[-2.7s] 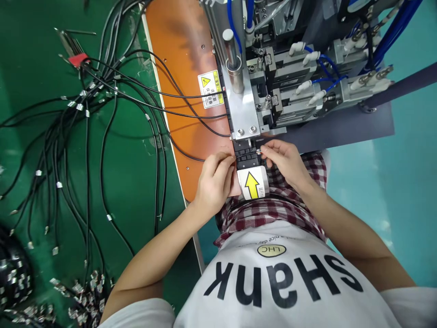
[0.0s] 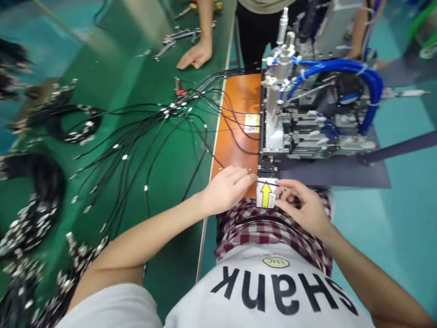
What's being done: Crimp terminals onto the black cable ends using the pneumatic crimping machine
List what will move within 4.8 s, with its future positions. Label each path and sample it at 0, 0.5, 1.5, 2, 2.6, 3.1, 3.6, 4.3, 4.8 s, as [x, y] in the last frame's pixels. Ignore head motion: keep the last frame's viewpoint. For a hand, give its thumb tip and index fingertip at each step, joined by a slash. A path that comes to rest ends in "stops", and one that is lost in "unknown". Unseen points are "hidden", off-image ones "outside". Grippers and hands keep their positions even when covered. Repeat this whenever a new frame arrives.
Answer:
black cable with white labels: [208, 149] [224, 149] [225, 157] [227, 152] stops
left hand: [245, 184]/[254, 179] [275, 185]/[283, 180] [270, 183]/[274, 179] [277, 172]/[275, 177] [277, 173]/[274, 175] [274, 172]/[270, 173] stops
right hand: [279, 202]/[278, 187] [284, 187]/[282, 184] [278, 183]/[279, 181] [277, 181]/[277, 184] [277, 178]/[277, 181] [275, 177]/[275, 179] [273, 177]/[272, 177] stops

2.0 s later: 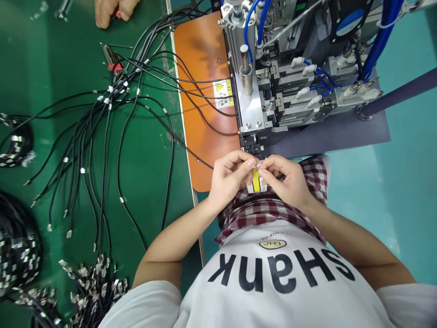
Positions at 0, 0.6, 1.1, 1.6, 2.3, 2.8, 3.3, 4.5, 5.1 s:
black cable with white labels: [186, 148] [185, 147] [184, 146] [183, 147] [182, 147] [183, 145] [185, 146] [193, 133] [194, 133]
left hand: [256, 162]/[257, 167] [257, 163]/[256, 164] [253, 163]/[250, 162] [252, 159]/[249, 162] [252, 161]/[249, 164] [254, 160]/[249, 163] [254, 163]/[251, 164] [248, 150]/[257, 145] [248, 150]/[258, 146]
right hand: [260, 171]/[261, 174] [260, 167]/[260, 170] [256, 165]/[257, 168] [255, 165]/[254, 166] [254, 163]/[253, 164] [255, 162]/[253, 162] [256, 159]/[257, 163] [263, 141]/[266, 146] [264, 140]/[267, 147]

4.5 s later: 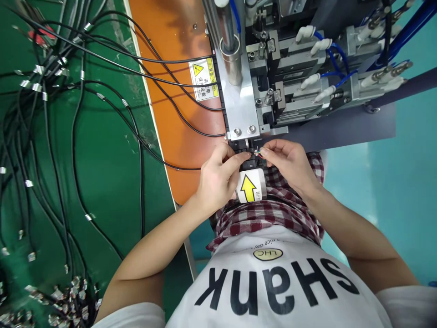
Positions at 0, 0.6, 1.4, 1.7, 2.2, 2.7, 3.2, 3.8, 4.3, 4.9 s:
black cable with white labels: [152, 153] [153, 153] [152, 155] [152, 155] [151, 155] [150, 155] [150, 157] [150, 158] [151, 157] [151, 162]
left hand: [239, 163]/[251, 156] [239, 163]/[252, 156] [239, 163]/[250, 155] [239, 162]/[250, 154] [238, 162]/[250, 155] [235, 163]/[249, 157] [239, 163]/[247, 156] [235, 167]/[245, 157] [233, 166]/[244, 158] [223, 188]/[221, 163]
right hand: [259, 150]/[262, 155] [260, 149]/[263, 155] [260, 148]/[261, 152] [258, 147]/[261, 153] [264, 146]/[265, 152] [261, 151]/[262, 152] [260, 149]/[262, 154] [267, 154]/[262, 151] [257, 149]/[261, 156] [256, 152]/[261, 160]

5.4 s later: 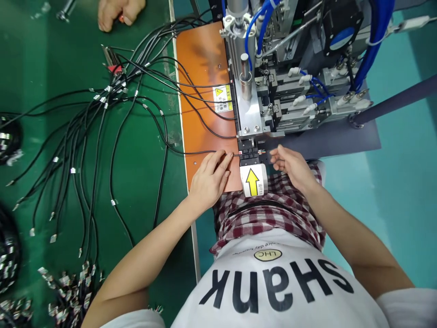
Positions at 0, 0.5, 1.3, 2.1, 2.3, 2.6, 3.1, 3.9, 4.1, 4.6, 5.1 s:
black cable with white labels: [178, 150] [164, 143] [173, 140] stops
black cable with white labels: [165, 157] [165, 157] [168, 153] [189, 143] [190, 144] [189, 145] [189, 149] [185, 153] stops
left hand: [228, 173]/[231, 153] [176, 149]/[181, 141] [183, 196]/[193, 195] [254, 173]/[259, 169] [252, 175]/[256, 174] [254, 176]/[256, 176] [256, 171]/[258, 164] [250, 171]/[247, 169] stops
right hand: [276, 146]/[270, 155] [288, 162]/[285, 165] [281, 171]/[280, 171] [269, 174]/[268, 165] [273, 168]/[266, 171] [266, 169]/[264, 172] [255, 173]/[257, 175] [252, 172]/[253, 174] [251, 173]/[253, 176] [252, 172]/[252, 174] [255, 170]/[254, 167]

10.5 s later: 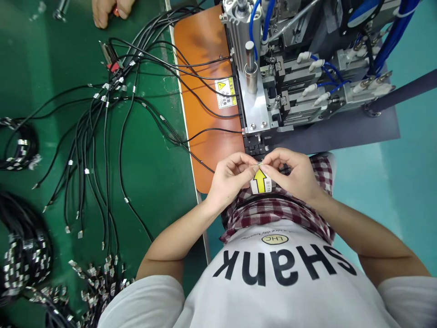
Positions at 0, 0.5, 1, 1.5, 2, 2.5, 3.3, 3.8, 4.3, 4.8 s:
black cable with white labels: [193, 154] [192, 155] [193, 154] [192, 156] [197, 138] [197, 123] stops
left hand: [263, 170]/[256, 168] [263, 170]/[257, 169] [260, 167]/[256, 168] [261, 171]/[257, 169] [255, 165]/[262, 160] [251, 150]/[261, 146] stops
right hand: [262, 166]/[264, 168] [262, 166]/[263, 167] [263, 165]/[263, 166] [264, 164]/[264, 168] [273, 158]/[274, 162] [269, 141]/[271, 146] [270, 142]/[272, 147] stops

